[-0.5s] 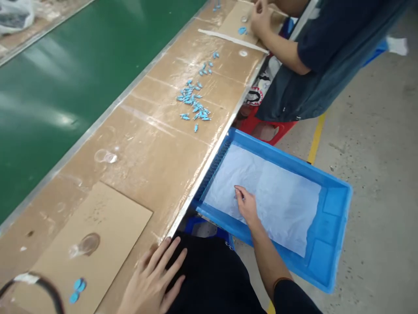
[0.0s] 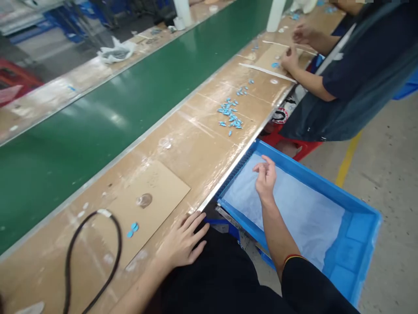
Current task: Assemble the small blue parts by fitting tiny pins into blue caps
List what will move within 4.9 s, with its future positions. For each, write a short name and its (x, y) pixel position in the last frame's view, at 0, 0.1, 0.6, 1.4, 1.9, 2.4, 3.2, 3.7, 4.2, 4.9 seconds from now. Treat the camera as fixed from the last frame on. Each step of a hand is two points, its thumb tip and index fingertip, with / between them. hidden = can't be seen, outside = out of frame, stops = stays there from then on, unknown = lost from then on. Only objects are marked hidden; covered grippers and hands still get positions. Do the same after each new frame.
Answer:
round blue cap: (130, 234) (130, 234) (129, 234) (127, 234) hidden hidden (96, 228) hidden hidden hidden
small blue part with metal pins: (230, 133) (230, 133) (230, 133) (230, 133) hidden hidden (128, 194) (126, 199) (127, 198) (129, 203)
left hand: (204, 239)/(208, 227) (201, 236)/(207, 230) (99, 255)/(109, 247) (128, 235)/(132, 233) (121, 235)/(132, 231) (87, 227)/(90, 227) (103, 223)/(108, 220) (90, 220)/(102, 222) (95, 218)/(101, 223) (96, 214)/(105, 222)
right hand: (260, 165)/(260, 155) (251, 161)/(256, 146) (212, 170)/(213, 166) (227, 139)/(231, 133) (218, 151)/(220, 146) (186, 158)/(184, 151) (124, 195)/(127, 194) (125, 201)/(123, 199) (125, 203)/(125, 197) (127, 210)/(130, 202)

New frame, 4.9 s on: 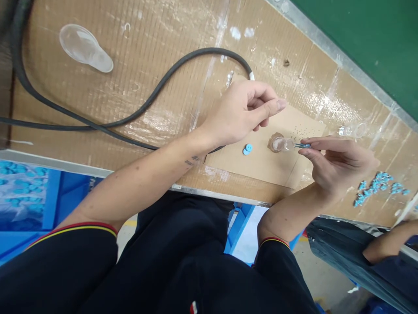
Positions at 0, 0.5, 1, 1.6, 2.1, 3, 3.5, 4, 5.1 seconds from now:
small blue part with metal pins: (304, 146) (300, 145) (299, 145) (299, 145) (299, 145) (299, 145) (325, 135) (355, 149) hidden
left hand: (289, 103)/(266, 115) (285, 102)/(274, 118) (289, 104)/(272, 116) (286, 103)/(272, 117) (285, 102)/(273, 118) (293, 105)/(273, 119) (293, 102)/(275, 113) (309, 125)/(283, 125) (293, 82)/(278, 98)
right hand: (294, 150)/(308, 149) (291, 147)/(301, 147) (290, 147)/(299, 146) (289, 147)/(299, 147) (289, 147)/(300, 147) (289, 147)/(300, 147) (325, 132)/(334, 134) (346, 154)/(358, 153) (304, 123)/(303, 123)

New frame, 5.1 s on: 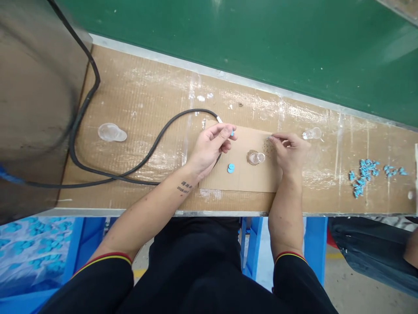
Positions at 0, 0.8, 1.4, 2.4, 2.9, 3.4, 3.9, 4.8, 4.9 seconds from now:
round blue cap: (233, 133) (243, 140) (255, 158) stops
small blue part with metal pins: hidden (303, 139) (275, 165) (275, 165) (278, 164) (270, 163) (269, 162) stops
left hand: (237, 122)/(234, 131) (250, 142)/(241, 134) (263, 167)/(253, 155) (262, 170)/(255, 155) (264, 171)/(257, 157) (263, 170)/(252, 159) (261, 168)/(255, 161) (260, 169)/(254, 152) (260, 169)/(254, 153)
right hand: (270, 138)/(270, 138) (308, 139)/(310, 138) (272, 171)/(282, 168) (272, 169)/(281, 172) (277, 169)/(286, 167) (265, 167)/(276, 169) (267, 164)/(275, 167) (260, 161)/(270, 165) (261, 161)/(269, 166)

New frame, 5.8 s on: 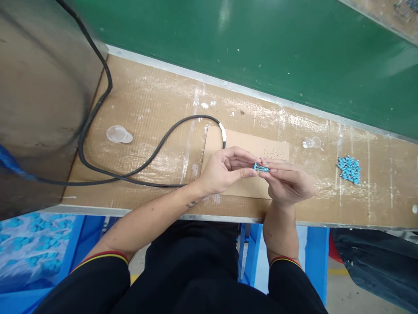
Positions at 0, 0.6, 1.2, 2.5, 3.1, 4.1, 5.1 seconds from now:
round blue cap: (255, 167) (258, 166) (254, 164) (260, 176) (262, 177) (261, 178) hidden
small blue part with metal pins: (263, 169) (265, 170) (261, 170) (260, 186) (263, 187) (259, 188) hidden
left hand: (262, 180)/(255, 164) (262, 180)/(254, 170) (258, 170)/(256, 166) (259, 179)/(259, 179) (260, 181)/(260, 181) (261, 186)/(255, 181) (235, 146)/(216, 140)
right hand: (254, 170)/(265, 176) (259, 169)/(268, 175) (253, 172)/(261, 179) (259, 178)/(281, 174) (260, 180)/(294, 175) (260, 181)/(280, 183) (262, 218)/(260, 215)

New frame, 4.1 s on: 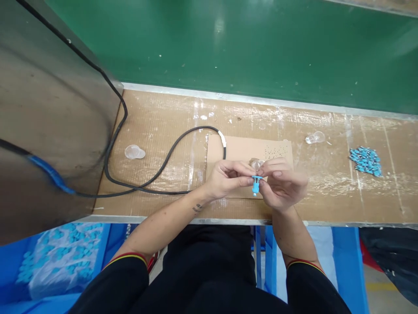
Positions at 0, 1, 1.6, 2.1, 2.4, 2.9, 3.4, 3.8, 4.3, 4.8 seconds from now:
left hand: (257, 184)/(253, 180) (232, 150)/(214, 147) (254, 161)/(230, 155) (223, 148)/(211, 138) (227, 149)/(213, 139) (226, 148)/(211, 139) (222, 148)/(210, 137) (233, 149)/(214, 143) (220, 148)/(210, 136) (222, 150)/(214, 137)
right hand: (257, 180)/(273, 179) (277, 222)/(274, 219) (269, 217)/(265, 213) (267, 213)/(264, 211) stops

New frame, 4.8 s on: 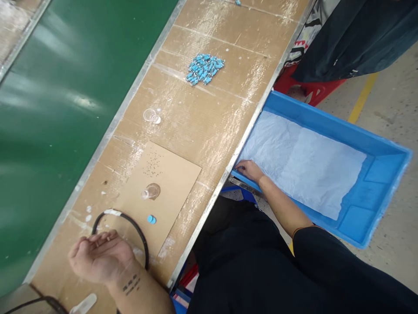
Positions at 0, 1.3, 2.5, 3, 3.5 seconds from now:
left hand: (94, 247)/(83, 245) (97, 243)/(83, 247) (90, 242)/(81, 250) (147, 226)/(147, 219) (150, 218)/(157, 212)
right hand: (238, 169)/(233, 170) (238, 169)/(234, 170) (240, 159)/(240, 159) (192, 154)/(195, 154) (209, 133)/(213, 129)

